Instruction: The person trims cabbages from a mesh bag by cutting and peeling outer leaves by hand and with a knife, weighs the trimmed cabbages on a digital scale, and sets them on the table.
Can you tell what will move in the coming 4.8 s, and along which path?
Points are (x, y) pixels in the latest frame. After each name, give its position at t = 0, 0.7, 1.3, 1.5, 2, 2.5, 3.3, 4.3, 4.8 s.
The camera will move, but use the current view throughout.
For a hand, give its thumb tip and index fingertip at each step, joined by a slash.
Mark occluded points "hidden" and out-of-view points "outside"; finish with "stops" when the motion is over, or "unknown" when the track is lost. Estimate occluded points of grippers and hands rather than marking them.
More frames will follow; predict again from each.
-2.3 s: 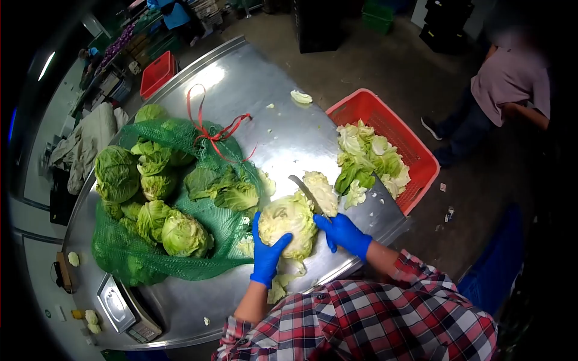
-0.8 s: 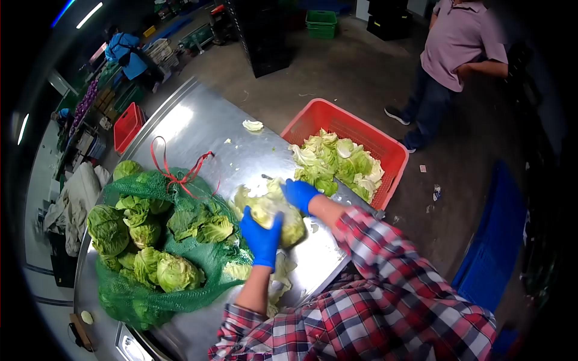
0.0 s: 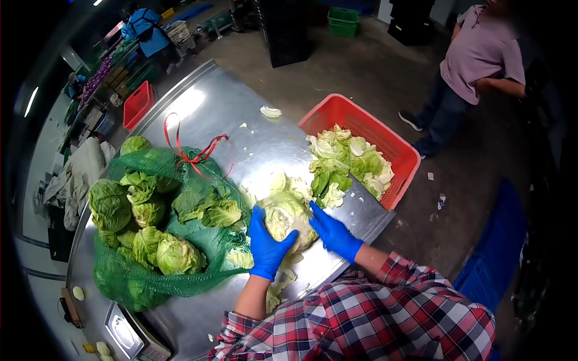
pale green cabbage: (288, 222) (278, 241) (282, 235) (276, 248) (295, 231) (293, 223) (287, 236) (286, 249) (290, 235)
knife with wooden handle: (312, 213) (275, 186) (291, 213) (298, 224) (268, 179) hidden hidden (301, 185) (304, 188)
left hand: (294, 232)/(261, 208) (283, 256)/(258, 230) (292, 248)/(258, 225) (285, 260)/(248, 238) (304, 243)/(278, 208) (308, 227)/(276, 204) (300, 245)/(264, 219) (294, 268)/(263, 237) (302, 247)/(266, 223)
right hand: (310, 221)/(311, 208) (279, 201)/(281, 189) (301, 224)/(304, 221) (289, 226)/(290, 221) (273, 197)/(271, 182) (308, 215)/(311, 198) (296, 222)/(296, 204) (301, 196)/(304, 185) (308, 195)/(309, 197)

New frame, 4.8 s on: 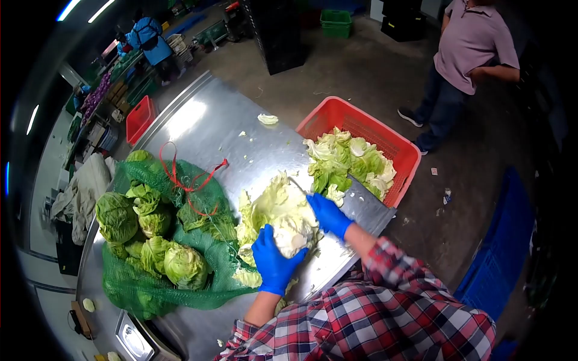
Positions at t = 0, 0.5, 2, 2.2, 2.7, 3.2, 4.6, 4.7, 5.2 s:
pale green cabbage: (290, 237) (274, 259) (263, 269) (268, 263) (276, 265) (251, 236) (259, 262) (256, 262) (244, 271)
knife with wooden handle: (303, 191) (284, 216) (298, 170) (290, 185) (271, 218) hidden (287, 191) (290, 187) (303, 168)
pile of pale cabbage leaves: (269, 206) (269, 206) (278, 197) (284, 190) (284, 190) (284, 190) (285, 189) (282, 190) (326, 162)
left hand: (302, 249)/(266, 227) (293, 271)/(250, 254) (236, 281)/(260, 261) (243, 271)/(269, 256) (290, 282)/(260, 249) (268, 245)/(225, 230) (273, 281)/(235, 252) (275, 276)/(231, 255) (223, 285)/(232, 266)
right hand: (306, 198)/(308, 199) (281, 231)/(286, 216) (303, 184)/(304, 168) (275, 262)/(268, 237) (271, 235)/(278, 237) (266, 232)/(262, 216) (283, 207)/(285, 204) (271, 219)/(268, 194) (296, 182)/(299, 171)

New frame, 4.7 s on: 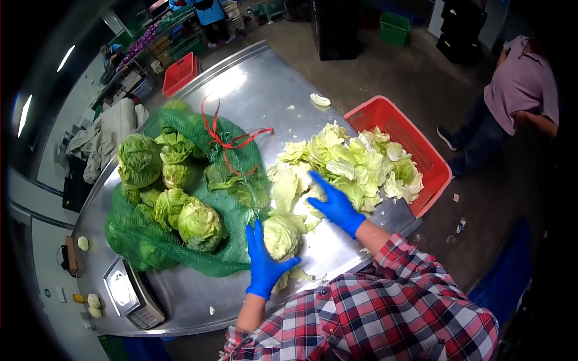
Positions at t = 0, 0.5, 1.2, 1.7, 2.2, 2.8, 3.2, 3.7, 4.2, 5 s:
pale green cabbage: (281, 237) (265, 242) (284, 248) (282, 253) (278, 256) (310, 196) (325, 188) (325, 189) (314, 200) (297, 225)
knife with wooden handle: (332, 170) (348, 156) (340, 168) (332, 179) (317, 195) (342, 187) (336, 173) (342, 179) (332, 189) (340, 187)
pile of pale cabbage leaves: (327, 171) (370, 156) (377, 159) stops
left hand: (296, 256)/(258, 224) (240, 253)/(253, 235) (265, 250)/(275, 237) (258, 261)/(267, 243) (254, 244)/(278, 234) (320, 210)/(280, 186) (335, 200)/(307, 157) (343, 190)/(308, 160) (330, 217)/(293, 180) (306, 233)/(272, 208)
right hand: (309, 197)/(313, 171) (339, 167)/(343, 158) (296, 251)/(288, 223) (323, 199)/(322, 199) (315, 215)/(309, 203) (336, 200)/(333, 190) (351, 191)/(341, 170) (352, 185)/(352, 181) (333, 198)/(334, 183) (340, 197)/(349, 179)

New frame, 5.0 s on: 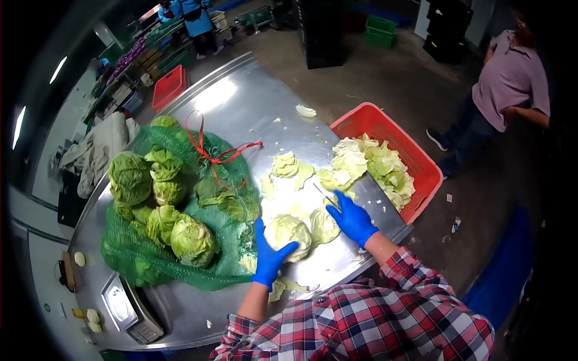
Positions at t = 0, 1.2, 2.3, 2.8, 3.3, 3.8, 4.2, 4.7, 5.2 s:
pale green cabbage: (288, 237) (245, 271) (111, 320) (111, 320) (111, 313) (118, 341) (98, 322) stops
green cabbage: (193, 242) (193, 242) (193, 242) (193, 242) (193, 242) (193, 242) (193, 242) (196, 240) (247, 274)
knife with wooden handle: (328, 199) (265, 256) (173, 287) (171, 295) (176, 300) (181, 304) (238, 264) (292, 191) (311, 222)
pile of pale cabbage leaves: (361, 167) (361, 167) (361, 167) (361, 167) (361, 167) (361, 167) (361, 167) (349, 178) (381, 168)
left hand: (296, 246)/(262, 222) (231, 265)/(244, 245) (157, 328)/(140, 324) (121, 329)/(106, 333) (109, 320)/(105, 317) (114, 340)/(111, 336) (86, 277)/(89, 264) (176, 227)/(174, 221) (234, 274)/(215, 258)
right hand: (328, 208)/(336, 190) (257, 275)/(244, 241) (172, 293)/(175, 291) (168, 298)/(173, 296) (168, 302)/(171, 299) (173, 294)/(173, 293) (228, 264)/(222, 259) (287, 190)/(283, 197) (301, 211)/(295, 205)

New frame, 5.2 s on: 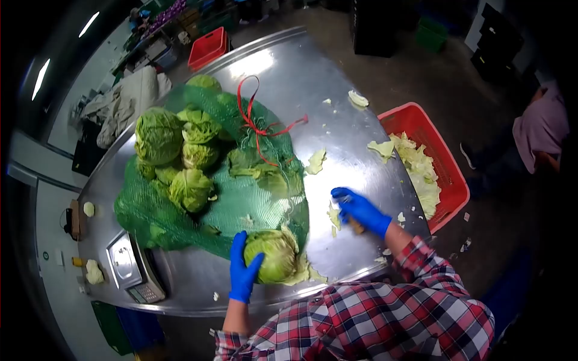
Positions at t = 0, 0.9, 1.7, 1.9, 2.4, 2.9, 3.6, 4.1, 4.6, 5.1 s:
green cabbage: (271, 255) (325, 217) (323, 213) (324, 210) (321, 220) (323, 216) (321, 230) (322, 220) (338, 219) (338, 220)
knife with wooden handle: (347, 215) (363, 208) (347, 220) (348, 215) (343, 212) (374, 185) (358, 193) (361, 209) (364, 196) (361, 218)
left hand: (259, 255)/(241, 235) (332, 232)/(309, 196) (331, 227)/(307, 189) (334, 219)/(310, 182) (328, 240)/(301, 206) (327, 218)/(309, 192) (315, 235)/(299, 212) (319, 228)/(302, 212) (340, 238)/(323, 198) (356, 239)/(323, 204)
right hand: (340, 202)/(334, 194) (359, 228)/(359, 214) (346, 229)/(350, 222) (350, 222)/(354, 214) (346, 224)/(341, 210) (369, 201)/(370, 200) (358, 200)/(358, 191) (360, 212)/(357, 198) (364, 207)/(363, 216) (364, 228)/(374, 208)

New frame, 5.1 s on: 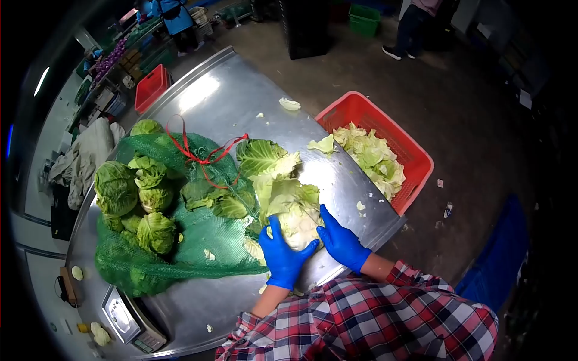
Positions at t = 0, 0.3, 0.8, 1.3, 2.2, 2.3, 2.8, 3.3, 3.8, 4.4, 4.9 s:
green cabbage: (294, 227) (298, 222) (286, 235) (295, 231) (281, 257) (280, 258) (270, 232) (283, 222) (295, 224) (293, 228) (269, 251)
knife with wooden handle: (314, 220) (316, 212) (318, 192) (308, 193) (290, 194) (312, 178) (298, 221) (301, 206) (297, 186) (301, 187) (304, 187)
pile of green cabbage leaves: (273, 171) (273, 171) (273, 171) (273, 171) (281, 180) (291, 171) (306, 165) (306, 165) (306, 165) (306, 165) (299, 171)
left hand: (315, 242)/(270, 217) (319, 236)/(277, 210) (288, 254)/(258, 222) (307, 246)/(270, 210) (286, 268)/(262, 238) (284, 268)/(262, 236) (254, 233)/(240, 219) (299, 240)/(255, 210) (306, 247)/(272, 206) (308, 245)/(266, 217) (278, 264)/(240, 238)
right hand: (319, 229)/(325, 207) (321, 221)/(323, 207) (317, 206)/(323, 209) (303, 223)/(301, 198) (302, 203)/(302, 183) (312, 189)/(318, 166) (296, 237)/(294, 227) (300, 214)/(298, 195) (302, 193)/(302, 196) (312, 202)/(313, 197) (304, 198)/(303, 185)

